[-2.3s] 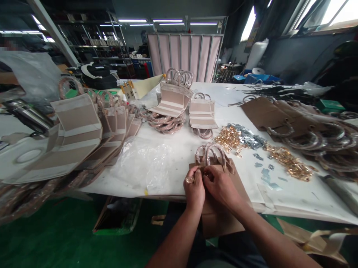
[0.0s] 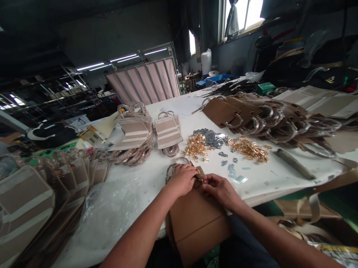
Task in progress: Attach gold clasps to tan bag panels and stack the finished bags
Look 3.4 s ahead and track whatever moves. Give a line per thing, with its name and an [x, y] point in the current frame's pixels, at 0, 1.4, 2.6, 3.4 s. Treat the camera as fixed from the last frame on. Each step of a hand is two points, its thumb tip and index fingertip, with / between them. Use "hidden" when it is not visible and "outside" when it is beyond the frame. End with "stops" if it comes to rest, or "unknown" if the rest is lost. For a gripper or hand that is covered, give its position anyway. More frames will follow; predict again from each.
tan bag panel with handle: [196, 216] [199, 215] [204, 238] [200, 230]
small gold strap loop: [204, 179] [205, 177] [209, 191] [210, 193]
left hand: [195, 178]/[200, 176] [196, 188]/[192, 179] [203, 196]/[196, 197] [203, 198]/[195, 201]
right hand: [202, 186]/[202, 183] [205, 180]/[206, 177] [217, 201]/[212, 198] [210, 200]/[211, 190]

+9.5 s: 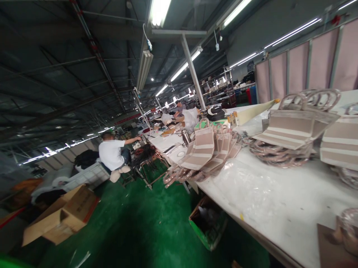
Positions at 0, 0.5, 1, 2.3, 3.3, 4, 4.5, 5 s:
tan bag panel with handle: [336, 249] [336, 249] [336, 249] [336, 249] outside outside outside outside

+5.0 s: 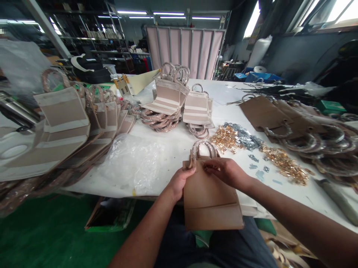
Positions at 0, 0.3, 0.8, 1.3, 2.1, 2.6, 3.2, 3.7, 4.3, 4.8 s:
tan bag panel with handle: [211, 194] [210, 194] [211, 194] [211, 194] [204, 190] [211, 187] [211, 193] [214, 195] [208, 198] [210, 201]
gold twist-lock clasp: [207, 167] [206, 167] [205, 167] [205, 167] [210, 164] [212, 162] [211, 164] [209, 166] [207, 168] [204, 168]
gold slotted clasp plate: hidden hidden hidden hidden hidden hidden hidden [187, 157] [171, 171] [173, 178]
small gold strap loop: hidden hidden hidden hidden hidden hidden hidden [268, 169] [199, 171] [195, 171]
left hand: [197, 168]/[200, 167] [196, 168]/[200, 167] [197, 166]/[200, 166] [197, 167]/[200, 167] [199, 163]/[198, 159] [205, 160]/[192, 147] [202, 161]/[195, 164] [194, 160]/[190, 163] [186, 164]/[189, 167] [184, 168]/[188, 170]
right hand: [209, 169]/[204, 168] [208, 167]/[204, 168] [207, 168]/[204, 170] [206, 169]/[205, 170] [202, 165]/[199, 163] [286, 168]/[278, 168] [275, 171]/[278, 174] [276, 172]/[272, 174] [200, 174]/[201, 177] [195, 176]/[196, 180]

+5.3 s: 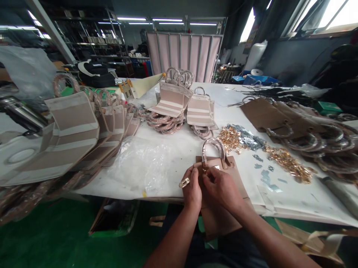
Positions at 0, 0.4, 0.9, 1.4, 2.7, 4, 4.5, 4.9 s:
tan bag panel with handle: [221, 199] [222, 199] [221, 199] [222, 199] [231, 185] [222, 194] stops
gold twist-lock clasp: [216, 167] [215, 168] hidden hidden [223, 163] [212, 168] [215, 169] [215, 169]
small gold strap loop: [205, 172] [203, 171] hidden hidden [211, 167] [200, 173] stops
small gold strap loop: hidden hidden hidden hidden [295, 181] [273, 182] [258, 175] [247, 170]
left hand: [195, 169]/[200, 166] [196, 168]/[201, 167] [196, 168]/[200, 167] [198, 168]/[199, 163] [219, 165]/[213, 154] [223, 162]/[224, 163] [223, 162]/[226, 164] [239, 151]/[235, 149]
right hand: [205, 175]/[210, 182] [204, 174]/[208, 180] [204, 174]/[201, 174] [203, 170]/[202, 165] [304, 183]/[299, 180] [271, 182]/[271, 185] [223, 174]/[220, 177] [223, 173]/[220, 174]

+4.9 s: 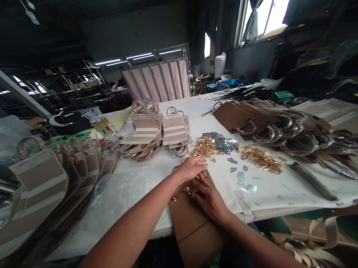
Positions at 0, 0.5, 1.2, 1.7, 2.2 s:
tan bag panel with handle: [199, 219] [200, 219] [208, 233] [211, 238] [213, 239]
small gold strap loop: [217, 183] [203, 180] [217, 190] [218, 192] hidden
left hand: [205, 165]/[206, 163] [195, 188]/[190, 180] [203, 189]/[198, 184] [206, 191]/[201, 187] [208, 193]/[203, 192]
right hand: [194, 194]/[193, 195] [203, 179]/[203, 180] [220, 196]/[219, 196] [223, 199]/[221, 199] [222, 200]/[215, 198]

